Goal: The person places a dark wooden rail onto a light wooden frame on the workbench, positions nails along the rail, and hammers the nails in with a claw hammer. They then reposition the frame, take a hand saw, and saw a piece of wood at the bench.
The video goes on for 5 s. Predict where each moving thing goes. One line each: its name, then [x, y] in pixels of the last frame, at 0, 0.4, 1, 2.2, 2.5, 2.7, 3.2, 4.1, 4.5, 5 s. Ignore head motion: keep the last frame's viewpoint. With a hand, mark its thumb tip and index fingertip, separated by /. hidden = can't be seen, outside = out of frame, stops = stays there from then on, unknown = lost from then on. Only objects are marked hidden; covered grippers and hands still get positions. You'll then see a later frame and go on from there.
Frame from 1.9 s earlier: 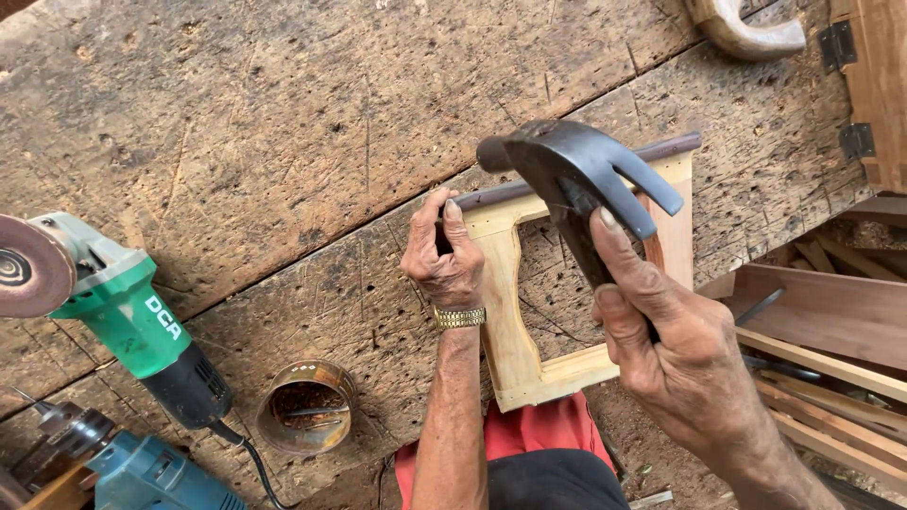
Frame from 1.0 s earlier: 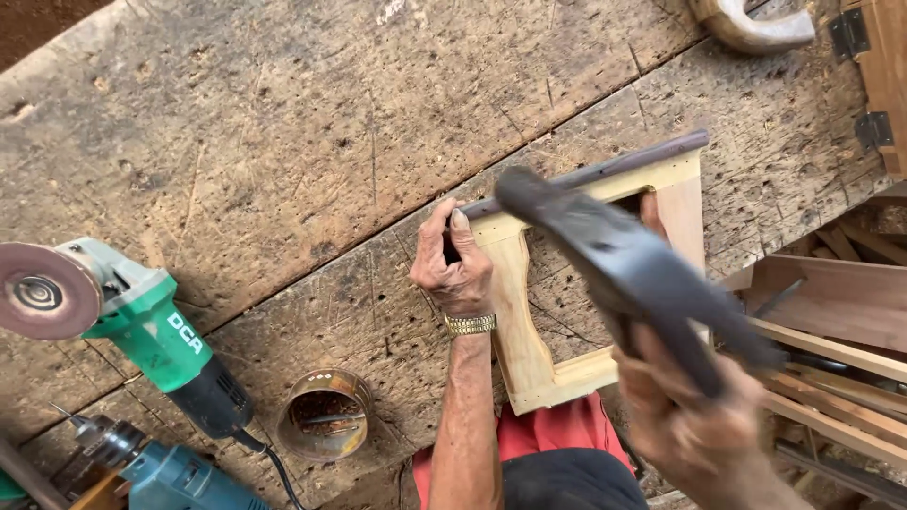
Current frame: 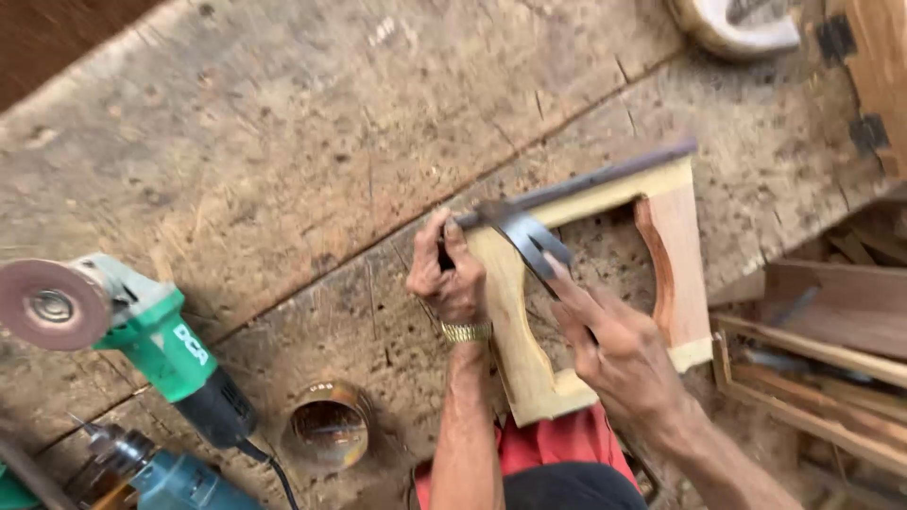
claw hammer: [556, 280] [554, 281] [608, 309] [694, 346] [674, 340] [678, 339] [689, 340] [673, 320] [670, 320] [746, 324]
left hand: [448, 216]/[443, 205] [448, 217]/[442, 204] [451, 214]/[447, 206] [398, 359]/[394, 355] [387, 352]/[370, 351] [367, 332]/[363, 344] [430, 340]/[417, 327] [594, 206]/[596, 206] [584, 198]/[585, 201] [564, 209]/[545, 191]
right hand: [569, 313]/[565, 280] [562, 309]/[554, 278] [581, 338]/[579, 298] [681, 362]/[686, 316] [665, 360]/[673, 318] [666, 359]/[676, 318] [676, 360]/[693, 316] [662, 343]/[674, 295] [660, 345]/[670, 295] [727, 345]/[753, 292]

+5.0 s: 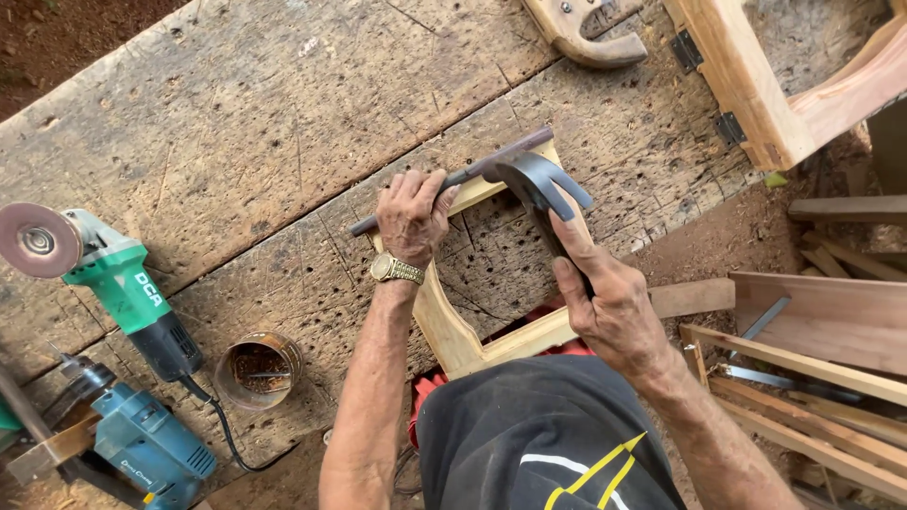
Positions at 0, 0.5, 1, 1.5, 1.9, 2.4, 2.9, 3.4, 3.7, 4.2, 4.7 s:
claw hammer: [561, 241] [524, 207] [530, 211] [536, 213] [537, 216] [510, 213] [517, 234] [607, 230] [700, 213] [708, 230] [708, 230]
light wooden frame with dark rail: [489, 258] [488, 255] [483, 252] [484, 257] [481, 251] [474, 249] [479, 260] [500, 277] [508, 275] [514, 290] [500, 317]
left hand: [457, 188]/[440, 174] [451, 189]/[442, 179] [451, 189]/[441, 181] [447, 189]/[440, 183] [446, 190]/[438, 181] [445, 185]/[436, 179] [443, 190]/[438, 182] [457, 207]/[431, 190] [488, 330]/[424, 317] [482, 348]/[423, 345] [447, 347]/[408, 338]
right hand: [555, 265]/[556, 210] [520, 236]/[511, 181] [525, 243]/[511, 193] [521, 238]/[516, 193] [517, 239]/[511, 197] [518, 242]/[510, 198] [516, 251]/[512, 210] [596, 234]/[610, 198] [665, 213]/[688, 182] [546, 208]/[575, 161] [540, 225]/[576, 173]

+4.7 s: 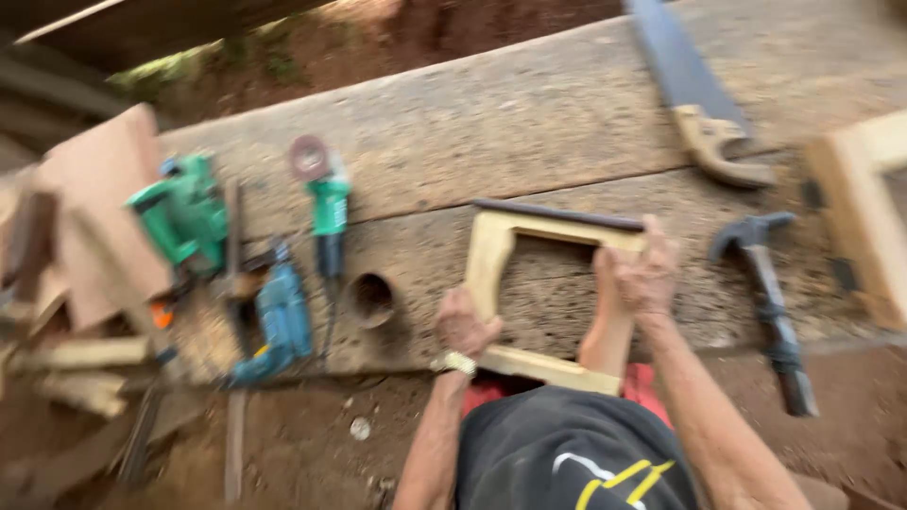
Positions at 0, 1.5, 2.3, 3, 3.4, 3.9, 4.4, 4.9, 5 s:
claw hammer: [768, 305] [768, 305] [768, 305] [720, 249] [681, 278] [640, 250] [627, 205] [622, 185] [641, 191]
light wooden frame with dark rail: [550, 297] [517, 279] [519, 217] stops
metal nail punch: hidden hidden [370, 284] [545, 162] [574, 166] [573, 167] [576, 166] [578, 175] [579, 175]
left hand: [498, 316]/[472, 295] [379, 291]/[347, 273] [373, 289]/[374, 284] [554, 167]/[550, 168] [585, 173]/[585, 164] [579, 173]/[582, 165] stops
right hand: [612, 248]/[656, 215] [609, 255]/[654, 242] [611, 243]/[663, 225] [696, 249]/[735, 248] [652, 275]/[661, 283] [618, 271]/[655, 239] [607, 227]/[627, 198] [609, 220]/[625, 178] [610, 210]/[625, 168]

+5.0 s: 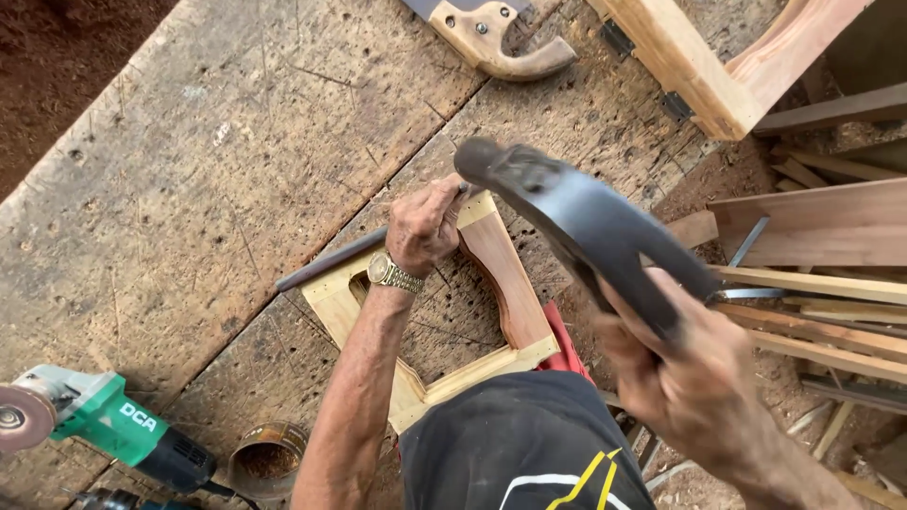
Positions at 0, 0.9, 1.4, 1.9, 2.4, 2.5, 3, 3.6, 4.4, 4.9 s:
claw hammer: [616, 283] [600, 308] [648, 309] [563, 318] [542, 308] [536, 304] [520, 302] [532, 341] [526, 321] [465, 318]
metal nail punch: [462, 188] [422, 191] [396, 192] [406, 217] [410, 221] [409, 222] [416, 225] [370, 236] [313, 248] [318, 252]
left hand: [462, 193]/[466, 176] [461, 202]/[462, 195] [420, 196]/[419, 188] [420, 221]/[415, 210] [422, 225]/[417, 215] [422, 225]/[416, 214] [421, 222]/[417, 212] [417, 227]/[415, 210] [323, 246]/[319, 246] [329, 254]/[321, 250]
right hand: [578, 306]/[568, 245] [579, 332]/[576, 269] [626, 347]/[638, 289] [559, 344]/[554, 281] [539, 335]/[532, 272] [533, 336]/[525, 272] [525, 338]/[513, 279] [511, 370]/[494, 321] [521, 357]/[515, 296] [450, 360]/[430, 300]

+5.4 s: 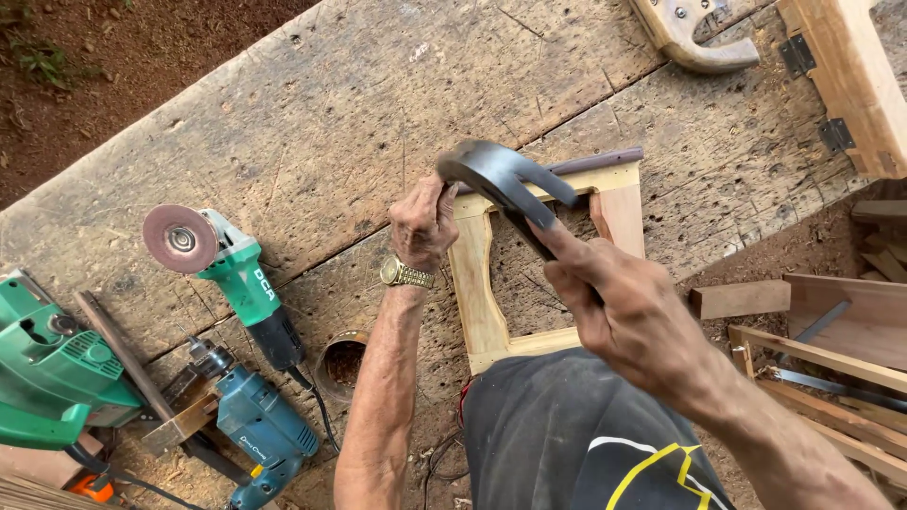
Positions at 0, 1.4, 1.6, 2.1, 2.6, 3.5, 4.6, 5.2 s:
claw hammer: [546, 241] [599, 280] [594, 328] [385, 372] [345, 362] stops
light wooden frame with dark rail: [546, 264] [546, 264] [546, 264] [546, 264] [511, 331] [503, 283] [505, 230] [450, 204]
hand saw with wooden handle: [677, 25] [677, 25] [677, 25] [677, 25] [677, 25] [677, 25] [884, 179] [649, 236]
metal nail punch: hidden [422, 206] [359, 332] hidden hidden hidden hidden hidden
left hand: [452, 185]/[446, 175] [428, 204]/[426, 206] [371, 332]/[367, 330] [370, 430]/[345, 435] [480, 374]/[468, 368] [515, 382]/[479, 367] [604, 251]/[557, 243] [545, 191]/[499, 185]
right hand: [554, 279]/[543, 231] [587, 299]/[599, 236] [585, 342]/[591, 300] [410, 396]/[412, 384] [535, 260]/[543, 217] [616, 307]/[615, 322] [832, 336]/[878, 261] [717, 341]/[702, 295]

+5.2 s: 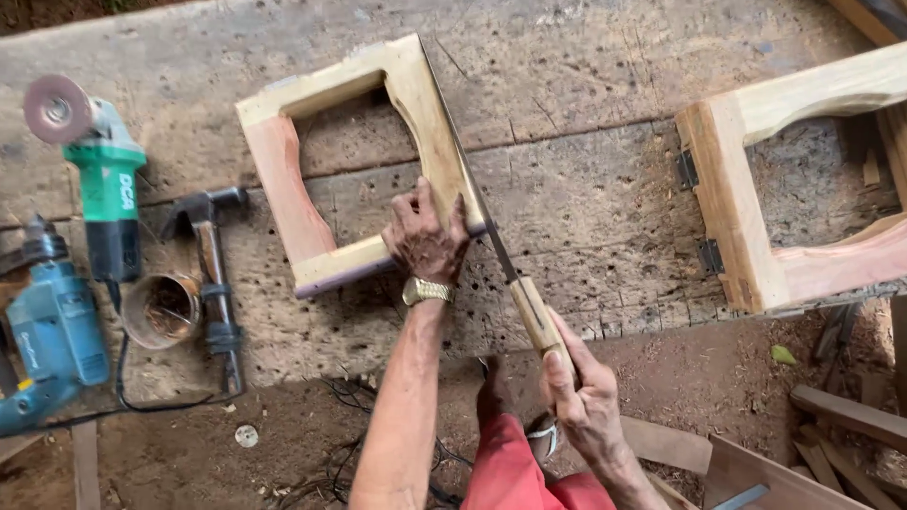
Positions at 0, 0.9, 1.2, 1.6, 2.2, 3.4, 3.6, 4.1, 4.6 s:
light wooden frame with dark rail: [361, 167] [355, 169] [353, 172] [348, 171] [346, 164] [349, 152] stops
hand saw with wooden handle: [482, 205] [490, 245] [490, 260] [502, 269] [500, 267] [516, 300] [504, 264] stops
left hand: [461, 199]/[421, 179] [467, 212]/[441, 176] [469, 211]/[443, 176] [467, 211]/[441, 176] [467, 213]/[423, 169] [438, 172]/[416, 163] [436, 173]/[415, 162] [434, 188]/[410, 161] [436, 193]/[413, 163]
right hand: [550, 357]/[554, 313] [527, 335]/[538, 295] [533, 355]/[541, 314] [550, 380]/[557, 342] [542, 377]/[548, 341] [575, 454]/[584, 416] [550, 401]/[557, 363] [547, 390]/[553, 353] [547, 392]/[558, 352]

